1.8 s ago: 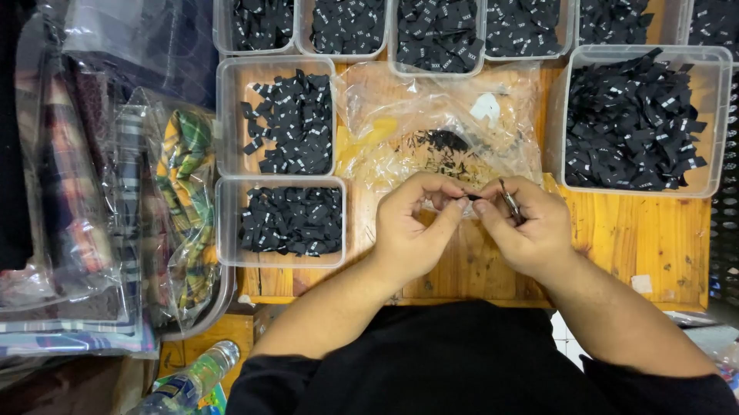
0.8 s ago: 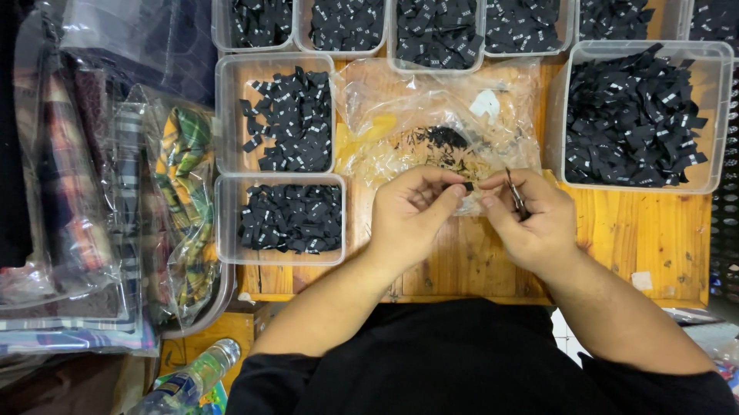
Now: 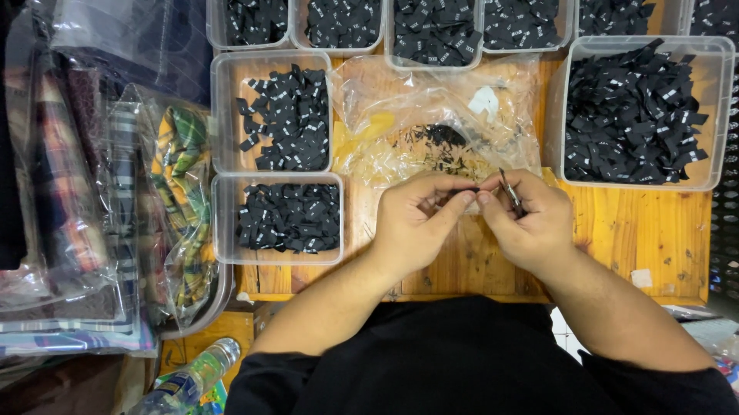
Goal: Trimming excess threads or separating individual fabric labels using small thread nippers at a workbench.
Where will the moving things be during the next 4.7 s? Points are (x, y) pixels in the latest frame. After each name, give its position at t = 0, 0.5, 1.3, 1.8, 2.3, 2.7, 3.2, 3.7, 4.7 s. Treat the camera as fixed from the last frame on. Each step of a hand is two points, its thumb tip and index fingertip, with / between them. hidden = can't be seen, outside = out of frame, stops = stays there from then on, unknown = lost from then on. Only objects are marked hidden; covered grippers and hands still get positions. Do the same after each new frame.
black metal thread nippers: (512, 196) (482, 200) (472, 194) (472, 194) (471, 192) (470, 190) (467, 185) (477, 173) (474, 187)
small black fabric label: (475, 190) (447, 174) (452, 180) (453, 180) (453, 179) (452, 177) (452, 173) (453, 171) (439, 168)
left hand: (469, 191)/(472, 179) (442, 176)/(447, 172) (451, 183)/(455, 177) (454, 185)/(457, 177) (453, 183)/(455, 177) (451, 183)/(452, 178) (449, 175)/(451, 171) (445, 174)/(455, 166) (438, 171)/(443, 160)
right hand: (486, 191)/(485, 188) (472, 203)/(466, 198) (472, 196)/(463, 203) (472, 197)/(465, 207) (473, 194)/(468, 207) (475, 194)/(469, 208) (469, 183)/(466, 204) (486, 181)/(474, 200) (484, 202)/(467, 190)

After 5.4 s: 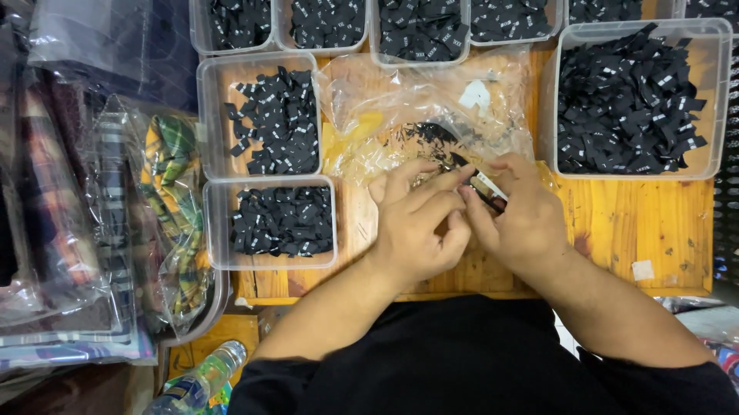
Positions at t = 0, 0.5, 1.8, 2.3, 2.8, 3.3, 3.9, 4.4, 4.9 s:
black metal thread nippers: (483, 186) (480, 181) (501, 188) (503, 186) (504, 184) (479, 188) (471, 200) (470, 199) (497, 192)
small black fabric label: (442, 227) (427, 215) (459, 188) (462, 192) (462, 192) (450, 185) (440, 188) (439, 188) (454, 188)
left hand: (459, 205)/(461, 212) (435, 191)/(441, 194) (448, 191)/(454, 162) (456, 191)/(461, 176) (460, 193)/(457, 177) (446, 184)/(448, 175) (443, 186)/(441, 184) (441, 186)/(442, 184) (442, 183)/(451, 174)
right hand: (467, 187)/(491, 166) (466, 183)/(497, 160) (471, 196)/(469, 177) (480, 184)/(479, 181) (487, 183)/(479, 184) (482, 186)/(467, 189) (471, 199)/(469, 205) (468, 198)/(466, 206) (477, 193)/(477, 184)

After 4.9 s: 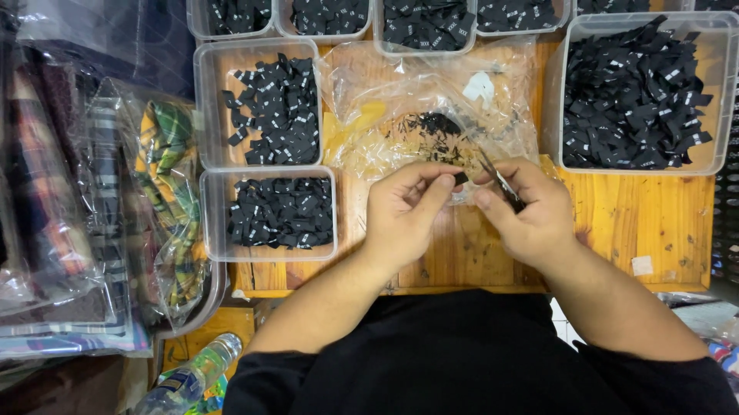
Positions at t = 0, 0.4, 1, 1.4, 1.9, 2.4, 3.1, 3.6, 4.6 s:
black metal thread nippers: (502, 184) (507, 177) (515, 170) (515, 184) (494, 185) (507, 181) (489, 185) (481, 185) (477, 190)
small black fabric label: (460, 179) (462, 180) (473, 174) (471, 184) (465, 182) (471, 171) (444, 171) stops
left hand: (447, 174)/(457, 165) (436, 173)/(461, 166) (464, 186)/(466, 167) (463, 186)/(463, 178) (464, 183)/(463, 171) (463, 183)/(460, 159) (444, 177)/(445, 165) stops
right hand: (482, 185)/(482, 176) (484, 175)/(485, 169) (498, 169)/(496, 168) (487, 181)/(489, 174) (473, 188)/(472, 183) (489, 174)/(486, 169) (476, 188)/(466, 187) (479, 182)/(471, 193) (476, 190)/(473, 196)

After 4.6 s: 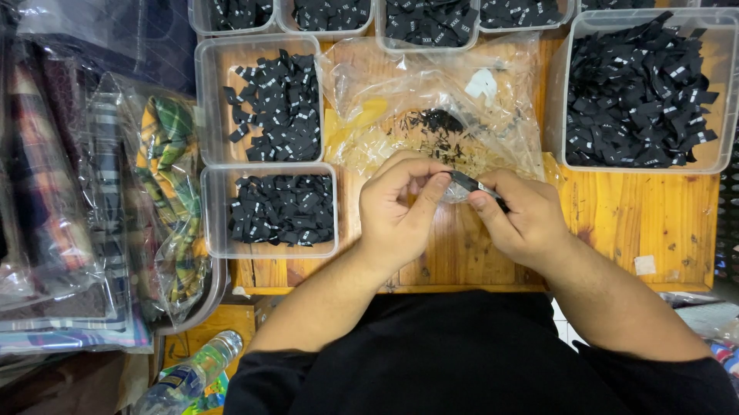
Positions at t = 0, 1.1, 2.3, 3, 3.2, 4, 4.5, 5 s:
black metal thread nippers: (478, 188) (480, 186) (489, 177) (479, 185) stops
right hand: (477, 187)/(475, 194) (479, 186)/(475, 193) (488, 174)/(481, 182) (477, 185)/(476, 191) (476, 184)/(475, 191) (478, 184)/(475, 193) (478, 184)/(474, 191) (483, 181)/(476, 190)

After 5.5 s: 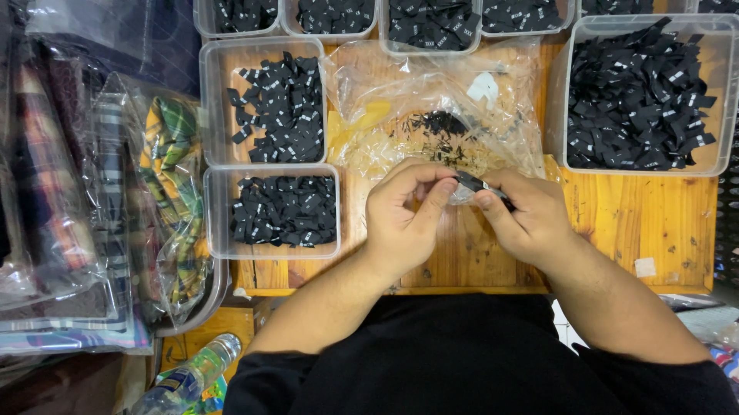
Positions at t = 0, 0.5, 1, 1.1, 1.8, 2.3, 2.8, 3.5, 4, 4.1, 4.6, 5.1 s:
black metal thread nippers: (484, 187) (484, 188) (484, 188) (484, 188) (484, 188) (487, 189) (485, 190) (484, 191) (484, 191) (483, 191) (493, 187) (500, 190)
small black fabric label: (454, 178) (453, 177) (454, 178) (454, 178) (454, 180) (455, 180) (453, 180) (454, 183) (453, 184) (453, 184) (459, 185) (465, 188)

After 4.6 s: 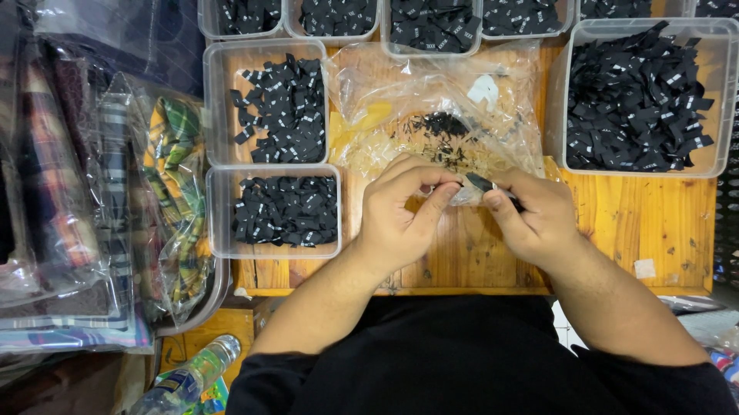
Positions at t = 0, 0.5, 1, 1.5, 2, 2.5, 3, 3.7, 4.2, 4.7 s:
black metal thread nippers: (493, 188) (500, 190) (484, 192) (484, 191) (484, 191) (490, 191) (496, 192) (500, 199) (504, 198) (527, 183)
small black fabric label: (460, 184) (465, 188) (452, 179) (452, 179) (453, 180) (454, 180) (463, 188) (470, 196) (474, 194) (487, 193)
left hand: (455, 181)/(457, 181) (460, 188)/(464, 181) (448, 181)/(452, 178) (449, 179)/(451, 177) (449, 180)/(452, 180) (448, 179)/(450, 179) (459, 189)/(464, 178) (466, 197)/(471, 175) stops
right hand: (488, 181)/(483, 191) (487, 193)/(486, 189) (476, 194)/(474, 195) (479, 190)/(477, 193) (476, 191)/(478, 196) (482, 189)/(480, 193) (473, 195)/(484, 183) (479, 198)/(482, 191) (481, 196)/(483, 191) (504, 187)/(502, 188)

